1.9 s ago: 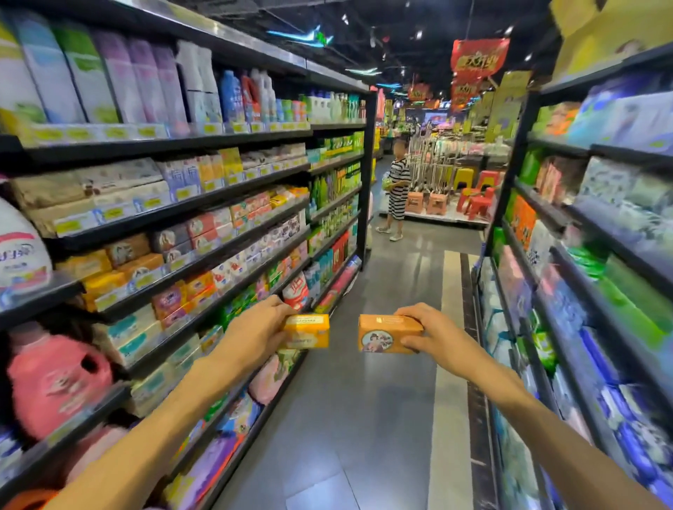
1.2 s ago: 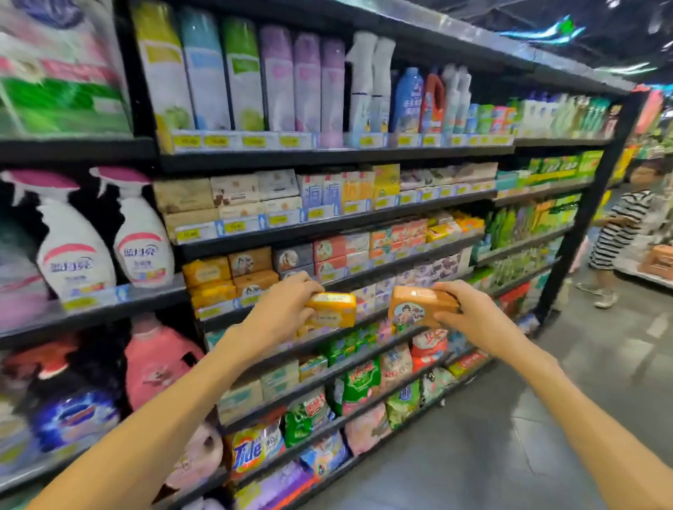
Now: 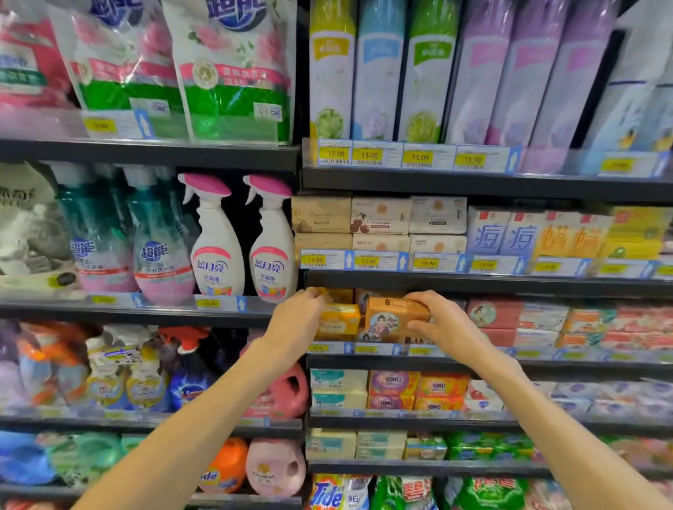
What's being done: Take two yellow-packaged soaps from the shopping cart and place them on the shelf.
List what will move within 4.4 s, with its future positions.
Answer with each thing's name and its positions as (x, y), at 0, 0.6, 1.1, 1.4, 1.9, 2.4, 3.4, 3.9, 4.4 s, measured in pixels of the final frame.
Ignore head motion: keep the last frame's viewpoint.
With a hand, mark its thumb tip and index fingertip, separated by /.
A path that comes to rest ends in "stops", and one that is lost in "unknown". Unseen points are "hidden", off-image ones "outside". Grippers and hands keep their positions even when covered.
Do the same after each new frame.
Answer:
yellow soap box: (338, 320) (334, 313) (336, 312) (338, 311) (337, 310) (337, 308) (328, 297) stops
orange-brown soap box with a lady picture: (395, 319) (381, 315) (378, 314) (379, 314) (378, 313) (377, 311) stops
left hand: (316, 319)/(327, 300) (303, 331)/(315, 306) (314, 330)/(322, 300) (315, 329)/(323, 299) (315, 326)/(322, 298) (320, 324)/(326, 296) (350, 358)/(338, 322) stops
right hand: (410, 323)/(404, 297) (394, 317)/(392, 294) (395, 318)/(393, 293) (400, 327)/(397, 302) (402, 328)/(396, 305) (392, 328)/(389, 297) (372, 355)/(379, 323) stops

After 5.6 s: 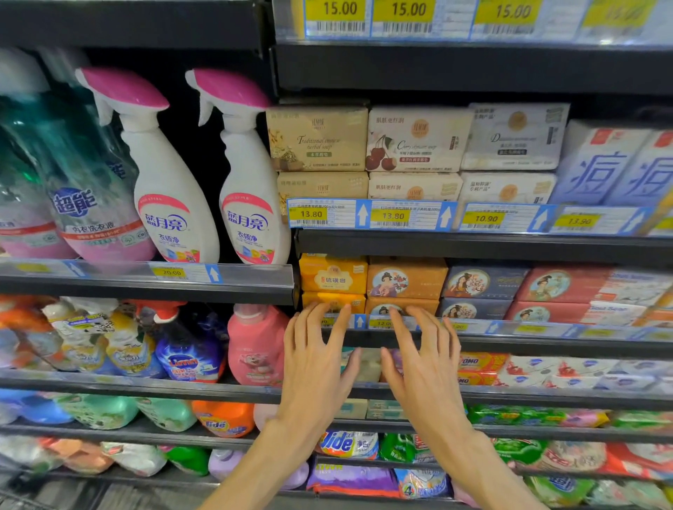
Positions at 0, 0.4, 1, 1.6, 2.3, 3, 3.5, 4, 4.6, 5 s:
left hand: (354, 346)/(343, 305) (380, 291)/(389, 258) (346, 286)/(337, 271) (350, 284)/(357, 259) (343, 276)/(340, 275) (349, 280)/(348, 249) (384, 278)/(376, 246) (399, 273)/(381, 251) (402, 295)/(397, 258) (483, 366)/(485, 333)
right hand: (390, 348)/(399, 311) (430, 284)/(433, 258) (428, 281)/(433, 257) (431, 283)/(437, 263) (412, 273)/(424, 275) (400, 276)/(419, 268) (412, 280)/(427, 254) (430, 271)/(440, 255) (457, 297)/(461, 264) (523, 353)/(515, 330)

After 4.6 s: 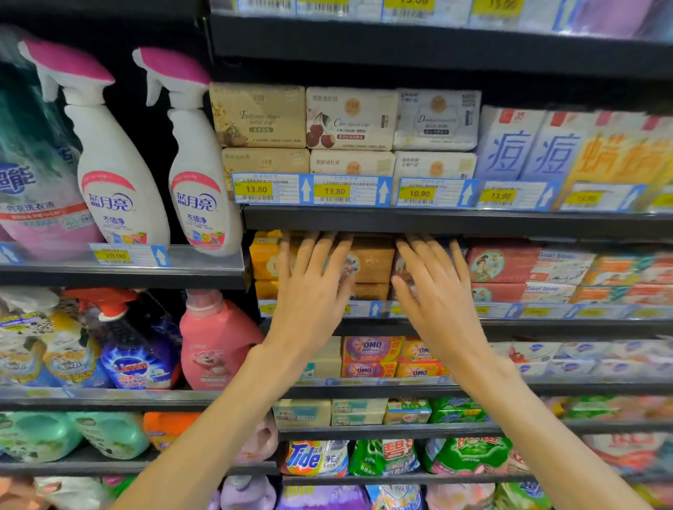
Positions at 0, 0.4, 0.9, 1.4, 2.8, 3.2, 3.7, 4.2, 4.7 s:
left hand: (348, 274)/(343, 239) (427, 340)/(429, 310) (445, 337)/(438, 298) (445, 335)/(436, 296) (434, 304)/(433, 271) (401, 261)/(401, 234) (396, 258)/(394, 235) (402, 258)/(400, 233) (413, 258)/(405, 235)
right hand: (400, 274)/(404, 244) (463, 326)/(457, 306) (493, 334)/(498, 296) (491, 336)/(495, 295) (491, 302)/(492, 269) (461, 264)/(455, 235) (464, 263)/(458, 230) (461, 259)/(455, 235) (473, 258)/(469, 235)

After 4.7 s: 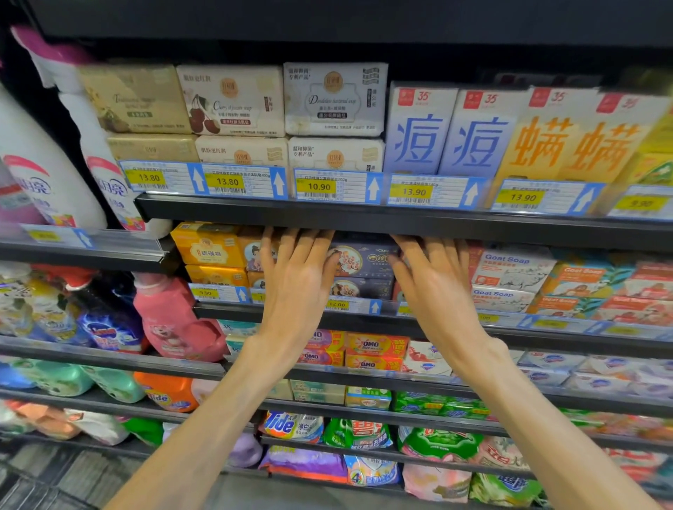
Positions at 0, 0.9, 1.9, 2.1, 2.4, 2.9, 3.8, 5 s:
left hand: (333, 253)/(329, 227) (396, 267)/(410, 238) (433, 315)/(445, 289) (468, 353)/(485, 319) (528, 346)/(528, 304) (540, 326)/(534, 281) (518, 332)/(517, 287) (554, 270)/(558, 243)
right hand: (401, 257)/(401, 230) (482, 263)/(482, 240) (548, 338)/(541, 309) (570, 353)/(570, 319) (591, 343)/(591, 310) (569, 324)/(575, 287) (561, 328)/(573, 289) (621, 276)/(620, 253)

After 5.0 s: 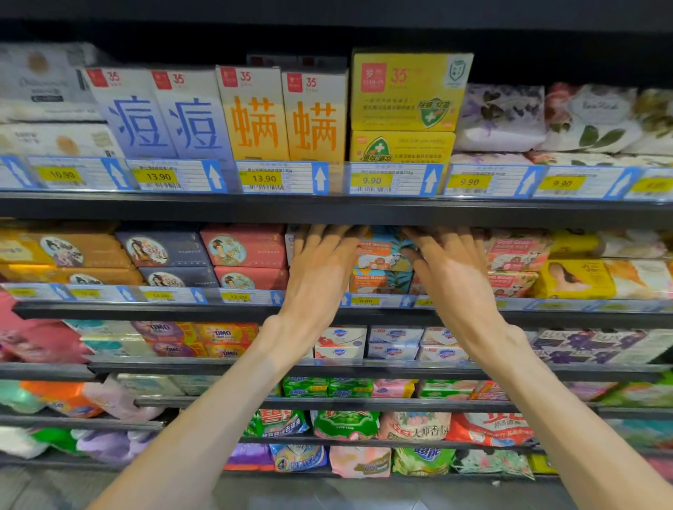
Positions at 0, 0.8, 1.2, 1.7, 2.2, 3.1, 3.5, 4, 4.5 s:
left hand: (354, 249)/(359, 223) (354, 251)/(359, 226) (323, 252)/(325, 225) (284, 247)/(288, 238) (286, 249)/(290, 233) (394, 328)/(407, 302) (470, 326)/(476, 294) (475, 307)/(464, 263) (474, 312)/(462, 273)
right hand: (413, 251)/(416, 229) (416, 251)/(419, 229) (389, 254)/(394, 227) (348, 251)/(352, 237) (346, 248)/(347, 227) (466, 320)/(462, 296) (522, 314)/(520, 290) (507, 308)/(516, 269) (514, 309)/(514, 273)

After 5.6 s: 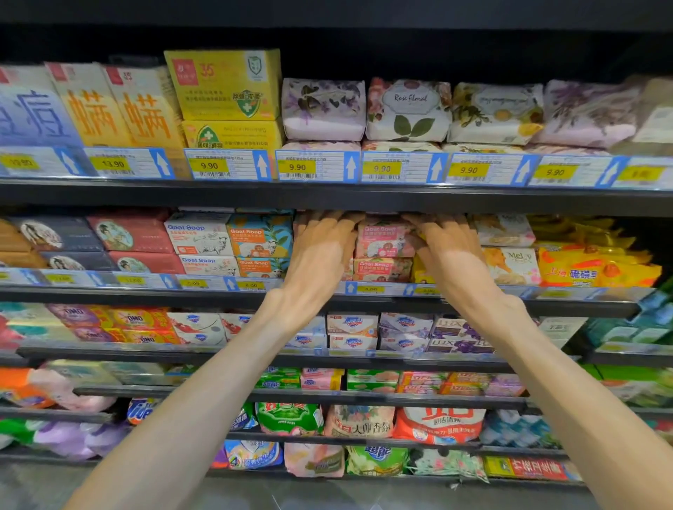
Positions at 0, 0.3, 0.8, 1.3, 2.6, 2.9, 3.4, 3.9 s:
left hand: (344, 234)/(350, 234) (353, 234)/(348, 233) (298, 241)/(304, 224) (295, 239)/(304, 220) (301, 232)/(301, 225) (300, 233)/(303, 219) (298, 234)/(303, 219) (300, 239)/(308, 216)
right hand: (419, 238)/(425, 229) (417, 238)/(428, 236) (383, 237)/(383, 216) (340, 229)/(336, 210) (400, 233)/(394, 214) (400, 234)/(395, 217) (406, 237)/(405, 225) (402, 246)/(403, 225)

